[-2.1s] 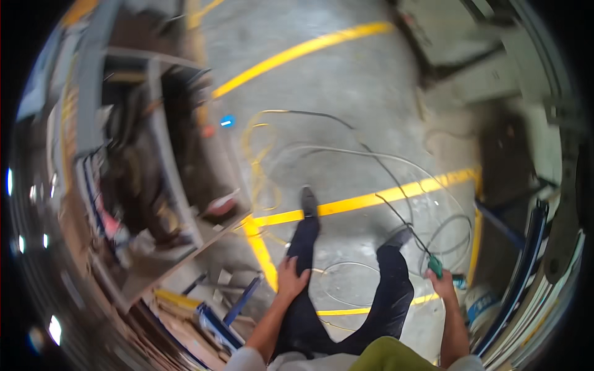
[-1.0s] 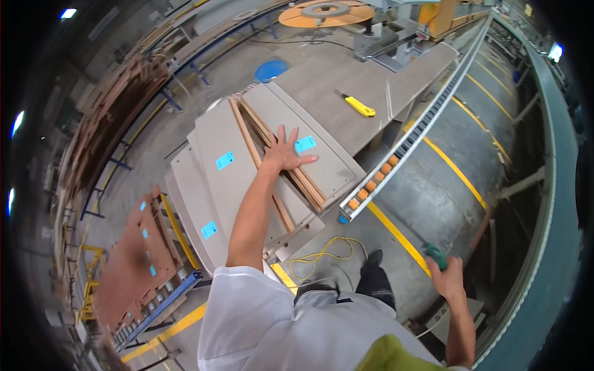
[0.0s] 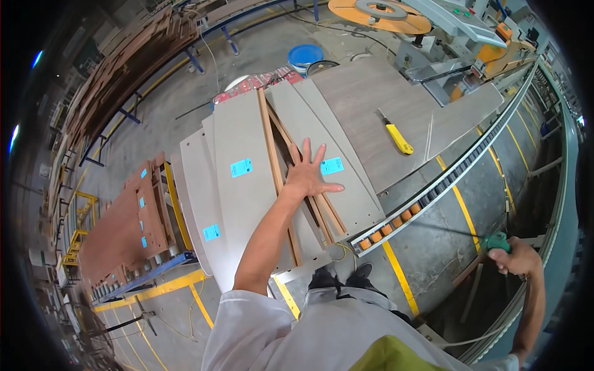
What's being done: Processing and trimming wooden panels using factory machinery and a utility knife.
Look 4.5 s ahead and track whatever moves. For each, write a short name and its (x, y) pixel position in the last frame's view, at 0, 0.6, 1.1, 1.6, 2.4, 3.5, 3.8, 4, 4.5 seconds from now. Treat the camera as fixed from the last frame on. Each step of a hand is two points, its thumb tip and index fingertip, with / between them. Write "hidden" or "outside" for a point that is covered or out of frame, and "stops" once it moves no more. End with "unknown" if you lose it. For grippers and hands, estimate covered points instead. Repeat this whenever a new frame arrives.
green air blow gun: (497, 244) (472, 291) (498, 267) (371, 49) (384, 31) (401, 365) outside outside outside
long thin wooden strip: (277, 174) (277, 174) (277, 174) (277, 174) (277, 174) (277, 174) (277, 174) (279, 183) (281, 187)
right hand: (487, 258)/(495, 265) (458, 307)/(473, 295) (485, 271)/(498, 261) (365, 59)/(396, 69) (377, 44)/(408, 58) outside/(396, 370) outside outside outside

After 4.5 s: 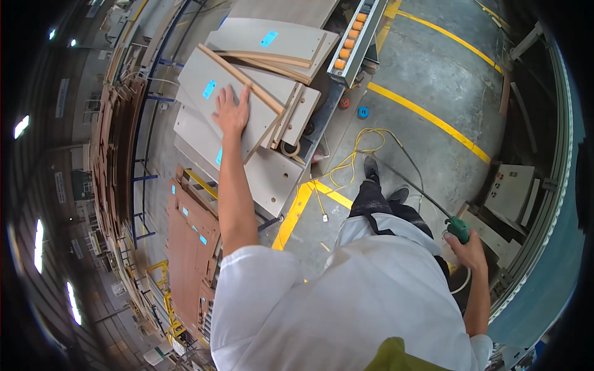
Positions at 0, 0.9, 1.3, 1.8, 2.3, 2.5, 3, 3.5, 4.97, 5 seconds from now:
green air blow gun: (458, 230) (454, 217) (444, 231) (444, 232) (437, 227) (433, 227) hidden hidden hidden hidden
left hand: (247, 88)/(227, 87) (255, 102)/(228, 112) (240, 151)/(226, 158) (226, 150)/(214, 154) (188, 72)/(174, 74) (223, 48)/(210, 40) (415, 43)/(403, 30) (508, 112)/(510, 97) (493, 5)/(486, 0) (496, 5)/(489, 0)
right hand: (443, 243)/(457, 239) (445, 224)/(452, 230) (440, 231)/(438, 241) (435, 240)/(439, 244) (421, 241)/(418, 247) (424, 241)/(423, 246) (404, 261)/(400, 265) (374, 248)/(375, 251) (536, 77)/(536, 81) (538, 72)/(537, 76)

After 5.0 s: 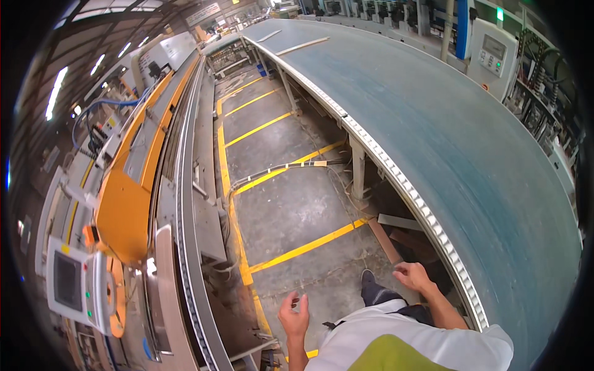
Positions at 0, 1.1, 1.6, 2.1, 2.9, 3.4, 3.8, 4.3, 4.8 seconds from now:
narrow notched wooden panel with blue label: (303, 45) (303, 45) (303, 45) (303, 45) (303, 45) (328, 55) (337, 60) (359, 67) (329, 67)
left hand: (303, 299)/(294, 295) (255, 207)/(248, 206) (254, 190)/(247, 191) (268, 159)/(260, 160) (263, 175)/(255, 178) (269, 166)/(262, 173) (274, 162)/(267, 169) (272, 197)/(264, 197) (264, 193)/(259, 190)
right hand: (395, 277)/(398, 271) (319, 148)/(321, 149) (329, 109)/(332, 111) (336, 92)/(344, 90) (333, 81)/(346, 84) (337, 78)/(354, 80) (353, 87)/(369, 84) (388, 113)/(405, 114) (389, 115)/(389, 126)

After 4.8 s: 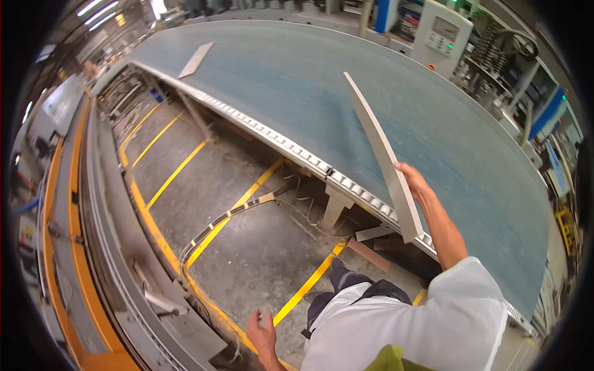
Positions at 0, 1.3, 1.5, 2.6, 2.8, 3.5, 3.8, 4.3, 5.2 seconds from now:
narrow notched wooden panel with blue label: (384, 153) outside outside outside outside outside outside outside hidden
wide wooden panel with corner holes and blue label: (196, 59) (196, 59) (196, 59) (196, 59) (196, 59) (196, 59) (196, 59) (196, 59) (378, 142)
left hand: (270, 315)/(258, 312) outside unknown
right hand: (396, 164)/(387, 170) outside outside outside outside outside outside outside (379, 188)/(404, 166)

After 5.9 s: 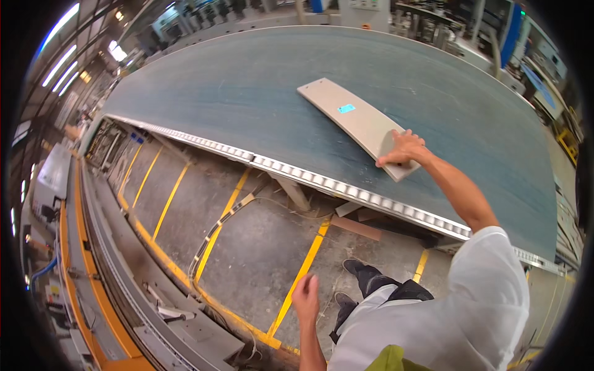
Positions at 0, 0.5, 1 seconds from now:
wide wooden panel with corner holes and blue label: (358, 121) (474, 369) hidden
left hand: (317, 279)/(315, 274) (424, 261)/(424, 256) (488, 321)/(493, 308)
right hand: (380, 169)/(397, 140) (436, 319)/(465, 296) (552, 291)/(544, 285)

